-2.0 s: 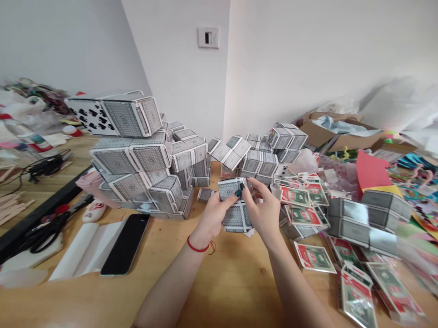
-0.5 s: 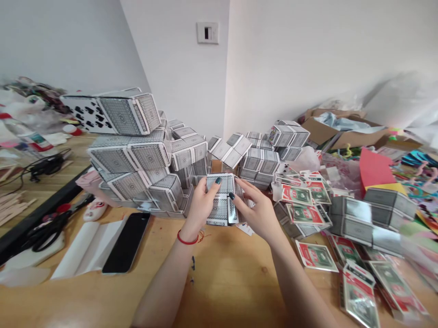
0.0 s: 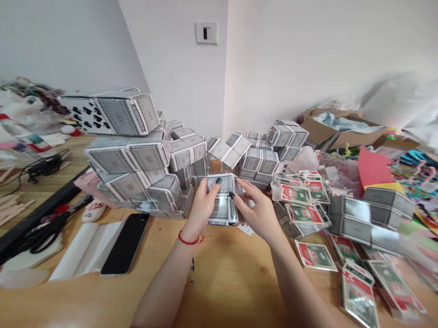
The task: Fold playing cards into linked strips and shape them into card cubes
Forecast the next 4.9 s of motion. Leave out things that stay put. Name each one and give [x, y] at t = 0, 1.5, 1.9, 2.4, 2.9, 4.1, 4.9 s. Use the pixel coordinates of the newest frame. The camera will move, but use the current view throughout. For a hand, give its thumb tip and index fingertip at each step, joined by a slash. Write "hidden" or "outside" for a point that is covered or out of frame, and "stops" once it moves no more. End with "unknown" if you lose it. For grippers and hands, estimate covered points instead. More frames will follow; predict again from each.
gray patterned playing-card cube module: [221, 200] [221, 199] [222, 205] [221, 197] [223, 202] [223, 209] [228, 208]
left hand: [220, 183]/[221, 181] [219, 184]/[221, 181] [214, 187]/[220, 186] [215, 184]/[210, 174] [211, 180]/[217, 189] [209, 180]/[215, 187] [224, 187]/[220, 184]
right hand: [235, 198]/[235, 179] [230, 198]/[232, 179] [230, 225]/[225, 191] [234, 199]/[235, 179] [234, 200]/[229, 184] [231, 205]/[229, 184] [239, 195]/[232, 180]

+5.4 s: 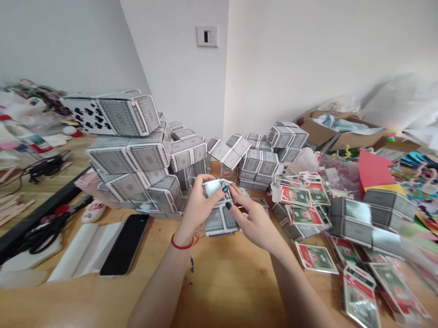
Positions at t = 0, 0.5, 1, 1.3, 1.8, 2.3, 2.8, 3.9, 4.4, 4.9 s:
gray patterned playing-card cube module: [221, 207] [220, 210] [220, 208] [220, 208] [221, 205] [219, 202] [221, 204] [221, 201] [222, 200] [224, 198]
left hand: [223, 190]/[216, 181] [222, 193]/[217, 183] [220, 190]/[215, 182] [220, 190]/[216, 183] [219, 188]/[213, 180] [210, 181]/[209, 178] [221, 188]/[213, 181] [214, 182]/[210, 181] [213, 182]/[211, 179] [223, 190]/[211, 181]

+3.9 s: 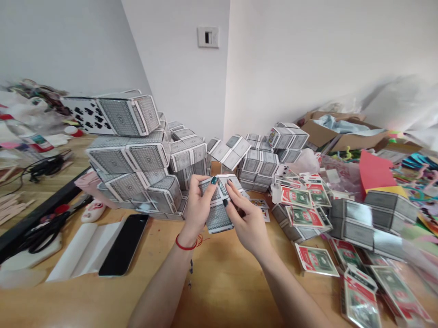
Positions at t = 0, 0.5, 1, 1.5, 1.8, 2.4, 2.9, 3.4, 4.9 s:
gray patterned playing-card cube module: [221, 202] [222, 201] [224, 199] [225, 196] [224, 196] [219, 195] [224, 199] [225, 196] [224, 215]
left hand: [214, 183]/[209, 182] [212, 182]/[211, 180] [223, 191]/[211, 182] [221, 189]/[210, 179] [219, 187]/[210, 179] [209, 184]/[203, 181] [201, 179]/[213, 181] [221, 188]/[219, 181] [224, 200]/[220, 173]
right hand: [228, 205]/[224, 186] [229, 206]/[225, 191] [232, 206]/[226, 193] [232, 208]/[225, 193] [232, 208]/[225, 191] [230, 209]/[218, 199] [231, 216]/[223, 197] [246, 195]/[237, 183] [245, 201]/[243, 182]

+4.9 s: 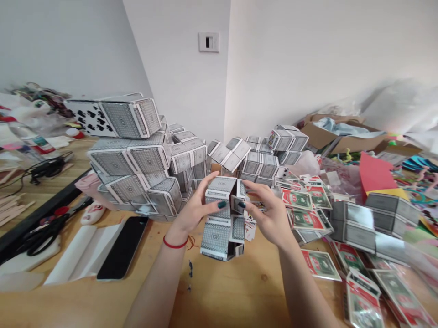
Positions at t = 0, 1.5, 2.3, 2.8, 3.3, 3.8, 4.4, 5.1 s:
gray patterned playing-card cube module: [224, 217] [218, 237] [214, 239] stops
left hand: [224, 202]/[220, 175] [218, 242]/[208, 209] [205, 231]/[209, 222] [203, 230]/[208, 222] [203, 230]/[210, 223] [202, 231]/[211, 225] stops
right hand: [245, 203]/[243, 184] [241, 222]/[236, 221] [228, 246]/[226, 235] [226, 247]/[223, 234] [227, 247]/[222, 240] [226, 247]/[224, 240] stops

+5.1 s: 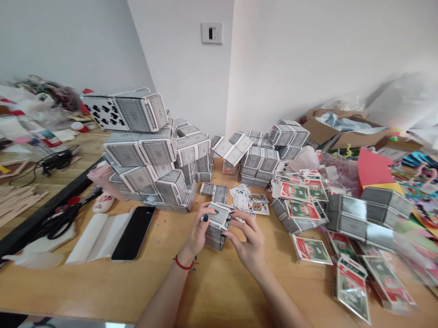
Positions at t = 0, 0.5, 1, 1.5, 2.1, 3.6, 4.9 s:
gray patterned playing-card cube module: [218, 225] [219, 224] [221, 223] [229, 223] [234, 204] [222, 215] [219, 213]
left hand: [206, 219]/[215, 214] [207, 220]/[216, 215] [213, 226]/[218, 215] [237, 259]/[240, 242] [226, 216]/[218, 203] [224, 225]/[226, 211] [230, 222]/[228, 210]
right hand: [227, 233]/[228, 225] [228, 233]/[233, 214] [232, 233]/[238, 214] [255, 221]/[234, 223] [243, 222]/[249, 204] [238, 224]/[237, 212] [236, 222]/[238, 211]

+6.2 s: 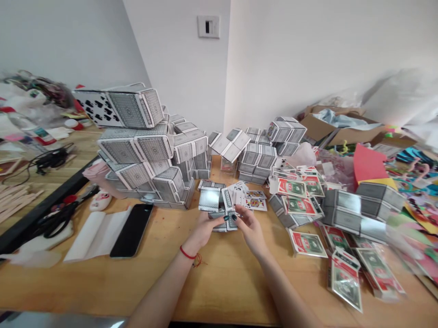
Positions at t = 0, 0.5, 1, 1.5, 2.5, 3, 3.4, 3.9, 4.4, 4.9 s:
gray patterned playing-card cube module: [219, 209] [218, 208] [216, 208] [221, 205] [227, 201] [226, 202] [226, 202] [223, 205] stops
left hand: [228, 218]/[227, 208] [228, 218]/[227, 206] [226, 219]/[227, 208] [228, 215]/[225, 203] [229, 217]/[227, 211] [227, 220]/[227, 218] [229, 224]/[229, 212] [223, 212]/[221, 205] stops
right hand: [236, 217]/[236, 207] [234, 218]/[236, 208] [233, 220]/[237, 209] [234, 219]/[240, 208] [239, 216]/[248, 208] [237, 218]/[247, 208] [237, 218]/[245, 207] [235, 219]/[231, 210] [230, 221]/[227, 212] [229, 222]/[225, 214]

